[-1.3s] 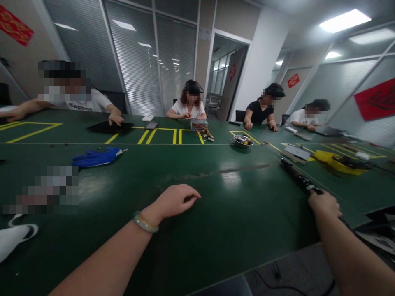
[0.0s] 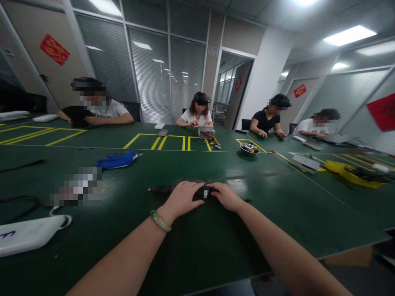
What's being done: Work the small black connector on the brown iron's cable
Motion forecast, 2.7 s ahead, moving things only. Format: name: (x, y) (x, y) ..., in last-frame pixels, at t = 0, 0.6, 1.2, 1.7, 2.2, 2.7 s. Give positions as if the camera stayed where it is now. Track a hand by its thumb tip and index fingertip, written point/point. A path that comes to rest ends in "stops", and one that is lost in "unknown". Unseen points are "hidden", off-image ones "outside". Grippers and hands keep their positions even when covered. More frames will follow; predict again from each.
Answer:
brown and black corded iron: (179, 191) (175, 189) (184, 189) (188, 189) stops
left hand: (204, 202)/(206, 184) (200, 195)/(199, 183) stops
right hand: (213, 193)/(207, 186) (228, 190)/(240, 196) (228, 197)/(235, 197) (231, 180)/(231, 179) (210, 203)/(210, 201) (212, 197)/(213, 196)

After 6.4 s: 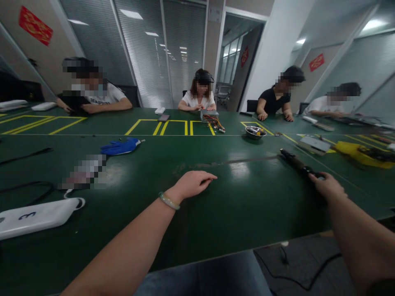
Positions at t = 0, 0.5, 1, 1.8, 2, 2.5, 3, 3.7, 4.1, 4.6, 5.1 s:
brown and black corded iron: (261, 165) (225, 161) (182, 175) stops
left hand: (210, 182)/(217, 179) (207, 177)/(213, 158) (203, 181)/(212, 164) (209, 183)/(215, 178) stops

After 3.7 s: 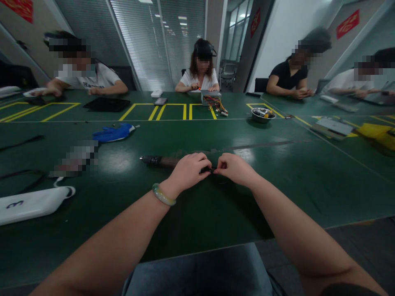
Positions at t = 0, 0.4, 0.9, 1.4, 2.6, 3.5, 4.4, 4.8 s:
left hand: (209, 173)/(210, 168) (209, 172)/(211, 169) (209, 172)/(209, 169) (208, 172)/(211, 167) (205, 172)/(211, 160) (207, 169)/(214, 163) stops
right hand: (216, 172)/(220, 170) (215, 173)/(219, 172) (211, 170)/(215, 169) (212, 169)/(211, 172) (221, 166)/(219, 160) (224, 159)/(226, 163) (218, 169)/(223, 171) (218, 166)/(223, 168)

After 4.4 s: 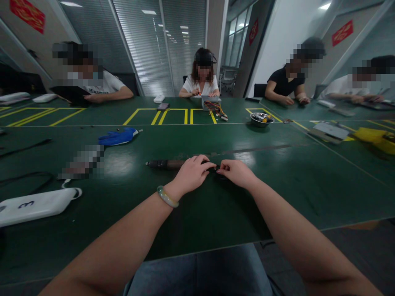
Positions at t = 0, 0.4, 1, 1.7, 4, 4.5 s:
brown and black corded iron: (178, 165) (178, 165) (173, 169) (172, 169) (281, 161) (168, 169)
left hand: (208, 171)/(215, 165) (208, 170)/(216, 165) (205, 176)/(213, 170) (207, 175)/(212, 169) (211, 171)/(219, 160) (203, 166)/(207, 151)
right hand: (218, 171)/(223, 173) (218, 169)/(223, 171) (213, 172)/(210, 169) (212, 173)/(208, 172) (299, 169)/(301, 164) (193, 172)/(189, 159)

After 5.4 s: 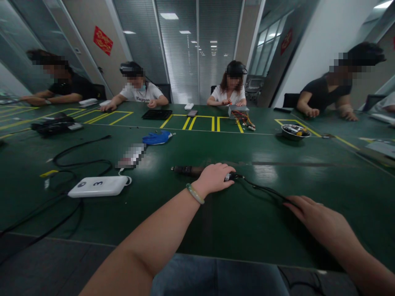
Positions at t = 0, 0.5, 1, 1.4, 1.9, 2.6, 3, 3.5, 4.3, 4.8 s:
left hand: (235, 183)/(235, 172) (237, 184)/(240, 172) (236, 183)/(238, 170) (240, 182)/(243, 176) stops
right hand: (288, 206)/(285, 199) (278, 173)/(271, 166) (260, 175)/(268, 180) (259, 187)/(259, 190) (265, 180)/(264, 181) (244, 186)/(247, 185) (248, 182)/(251, 181) (245, 181)/(248, 181) (245, 182)/(248, 181) (242, 180)/(244, 176)

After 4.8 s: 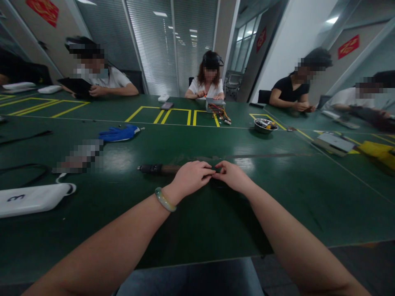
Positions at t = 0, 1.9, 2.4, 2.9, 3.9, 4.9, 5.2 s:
brown and black corded iron: (174, 170) (330, 173) (326, 170) (320, 168) (180, 166) stops
left hand: (211, 177)/(215, 174) (210, 181)/(219, 175) (210, 181)/(220, 175) (213, 178)/(223, 173) (203, 165)/(205, 153) (206, 174)/(210, 162) (206, 173)/(210, 162)
right hand: (213, 176)/(216, 171) (364, 191)/(371, 191) (333, 178)/(358, 183) (330, 178)/(343, 178) (211, 168)/(210, 153) (240, 178)/(243, 177) (241, 168)/(244, 166)

